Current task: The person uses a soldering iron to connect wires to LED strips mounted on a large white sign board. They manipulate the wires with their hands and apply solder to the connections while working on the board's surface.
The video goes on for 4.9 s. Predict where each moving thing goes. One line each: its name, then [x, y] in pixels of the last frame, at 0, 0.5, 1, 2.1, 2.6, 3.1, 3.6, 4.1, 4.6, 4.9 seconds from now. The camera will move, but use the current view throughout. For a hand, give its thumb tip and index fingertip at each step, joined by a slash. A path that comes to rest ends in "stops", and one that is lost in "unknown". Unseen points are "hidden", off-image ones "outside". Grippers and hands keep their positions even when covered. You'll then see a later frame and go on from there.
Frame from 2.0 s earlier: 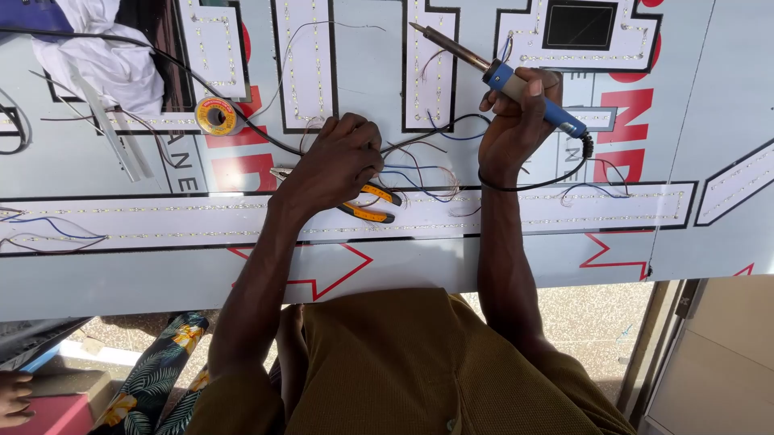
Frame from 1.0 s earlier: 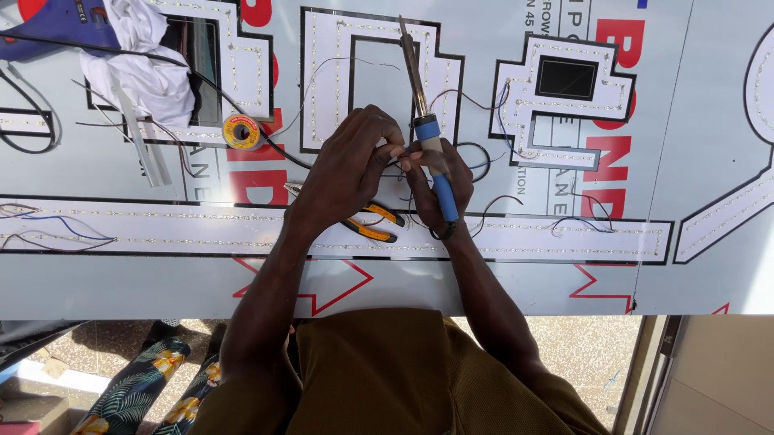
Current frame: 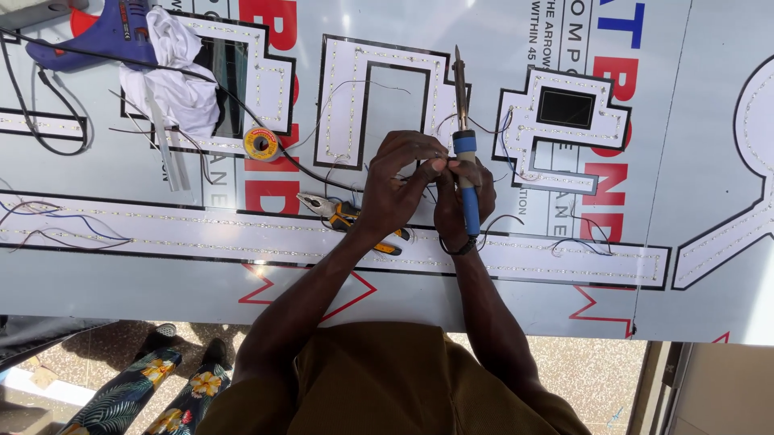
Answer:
blue-handled soldering iron: [464, 143] [483, 131] [483, 110] [457, 103] [455, 103] [453, 104] [463, 105] [463, 105] [466, 107] [505, 104]
left hand: [442, 160]/[447, 154] [243, 45]/[252, 53] [402, 58]/[403, 62] [397, 57]/[404, 57] [395, 59]/[401, 58] [392, 62]/[401, 60] [392, 65]/[400, 61] stops
right hand: [448, 165]/[458, 167] [464, 153]/[468, 157] [482, 133]/[484, 116] [464, 119]/[468, 112] [463, 120]/[465, 111] [462, 121]/[465, 112] [471, 124]/[474, 114] [472, 123]/[475, 113] [476, 124]/[479, 113] [522, 122]/[519, 108]

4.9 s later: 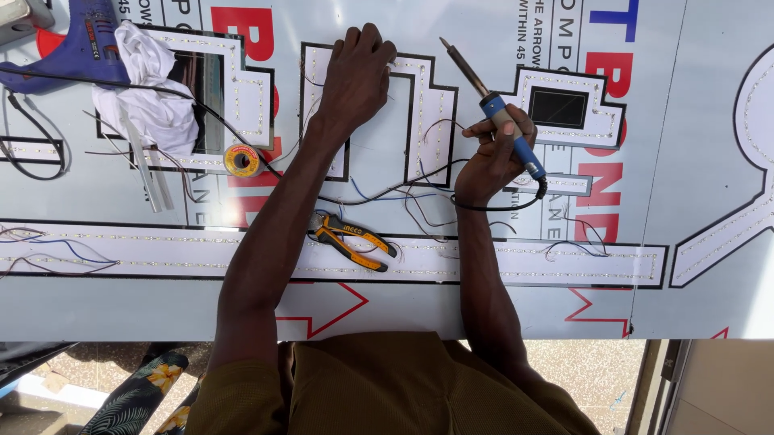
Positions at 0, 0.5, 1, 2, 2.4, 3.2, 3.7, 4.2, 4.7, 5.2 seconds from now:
blue-handled soldering iron: [493, 106] [539, 109] [520, 110] [483, 118] [465, 117] [450, 105] [450, 106] [450, 109] [451, 110] [461, 103]
short black wire: hidden [416, 207] [411, 208] [385, 157] [385, 127] [387, 114] [393, 113] [390, 113] [400, 101] [400, 94]
left hand: [376, 71]/[385, 62] [381, 158]/[397, 164] [371, 180]/[390, 179] [368, 116]/[380, 107] [378, 73]/[386, 76] [384, 61]/[388, 64] [385, 62]/[388, 65] [386, 68]/[385, 68] stops
right hand: [511, 125]/[508, 110] [562, 129]/[551, 112] [545, 129]/[537, 112] [510, 133]/[500, 116] [484, 129]/[479, 117] [471, 121]/[465, 111] [470, 124]/[465, 114] [471, 127]/[466, 118] [471, 128]/[466, 120] [481, 121]/[473, 111]

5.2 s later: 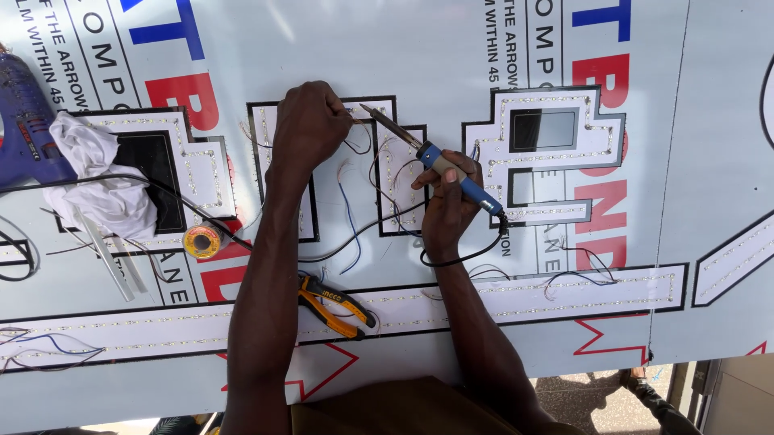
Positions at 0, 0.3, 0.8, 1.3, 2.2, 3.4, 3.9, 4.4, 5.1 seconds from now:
blue-handled soldering iron: [429, 153] [435, 152] [492, 132] [486, 156] [507, 272] [673, 320] [655, 368] [739, 335] [755, 336]
short black wire: [366, 143] [368, 141] [368, 136] [368, 133] [343, 156] hidden hidden hidden hidden
left hand: [343, 114]/[341, 114] [337, 118]/[337, 123] [336, 116]/[339, 115] [339, 112]/[341, 111] [321, 158]/[323, 143] [653, 430]/[646, 406] outside/[649, 420] [739, 404]/[727, 405] [736, 372]/[719, 369]
right hand: [453, 173]/[445, 160] [461, 169]/[454, 153] [523, 159]/[507, 137] [512, 180]/[504, 158] [497, 306]/[487, 297] [637, 345]/[630, 337] [633, 386]/[622, 394] [700, 357]/[691, 376] [728, 360]/[711, 374]

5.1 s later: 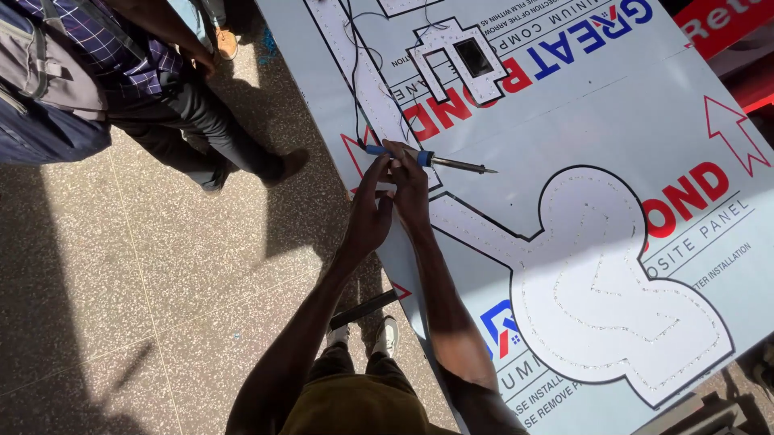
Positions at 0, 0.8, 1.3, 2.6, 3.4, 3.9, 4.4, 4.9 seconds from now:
blue-handled soldering iron: [424, 158] [425, 173] [424, 173] [411, 171] [385, 174] [382, 173] [405, 160] [374, 75]
left hand: [388, 189]/[388, 155] [391, 197]/[385, 175] [387, 198]/[383, 174] [376, 221]/[357, 180] [364, 203]/[349, 163] [331, 195]/[330, 166] [317, 140]/[327, 122] [312, 26]/[329, 6]
right hand: [397, 158]/[384, 141] [402, 174]/[390, 159] [397, 178]/[383, 162] [386, 173]/[384, 152] [360, 177]/[355, 161] [353, 171]/[350, 152] [379, 151]/[377, 133] [347, 76]/[346, 67]

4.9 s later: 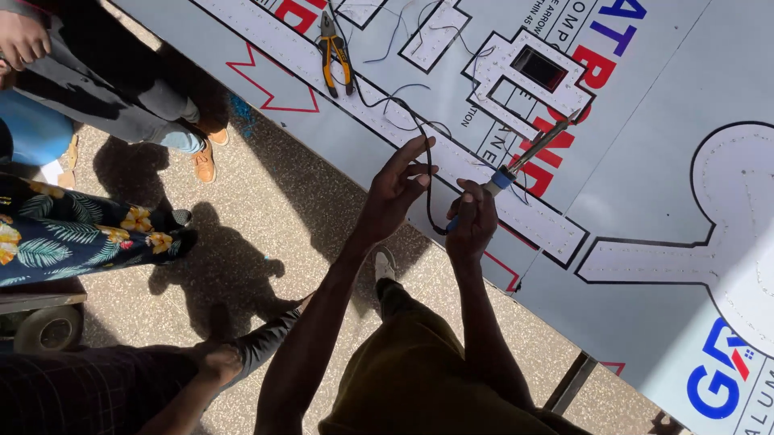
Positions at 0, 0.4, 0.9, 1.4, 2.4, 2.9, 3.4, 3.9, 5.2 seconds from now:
blue-handled soldering iron: [501, 180] [422, 63] outside outside outside outside outside outside outside
left hand: [427, 175]/[425, 138] [342, 82]/[359, 68] [273, 7]/[287, 10] outside outside outside outside outside outside
right hand: [470, 194]/[459, 182] [381, 84]/[399, 53] [316, 12]/outside [379, 1]/outside outside outside outside outside outside

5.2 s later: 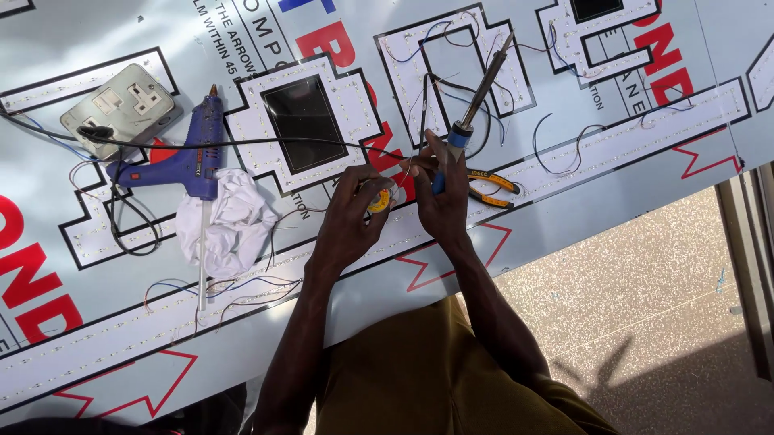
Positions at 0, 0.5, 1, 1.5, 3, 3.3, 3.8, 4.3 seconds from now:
blue-handled soldering iron: [458, 137] [423, 124] [437, 103] [419, 114] [447, 95] [427, 93] [392, 90] [387, 26]
yellow solder spool: [379, 199] [364, 214] [355, 215] [362, 218] stops
left hand: [390, 202]/[394, 185] [370, 220]/[378, 198] [344, 226]/[362, 201] [362, 173]/[361, 145] [370, 175]/[377, 156] [356, 185]/[364, 168] [343, 172]/[353, 163] [265, 140]/[271, 141]
right hand: [421, 167]/[431, 133] [382, 169]/[391, 127] [378, 141]/[407, 98] [370, 165]/[392, 112] [390, 151]/[418, 95] [377, 158]/[398, 97] [356, 160]/[359, 102] [370, 124]/[367, 30]

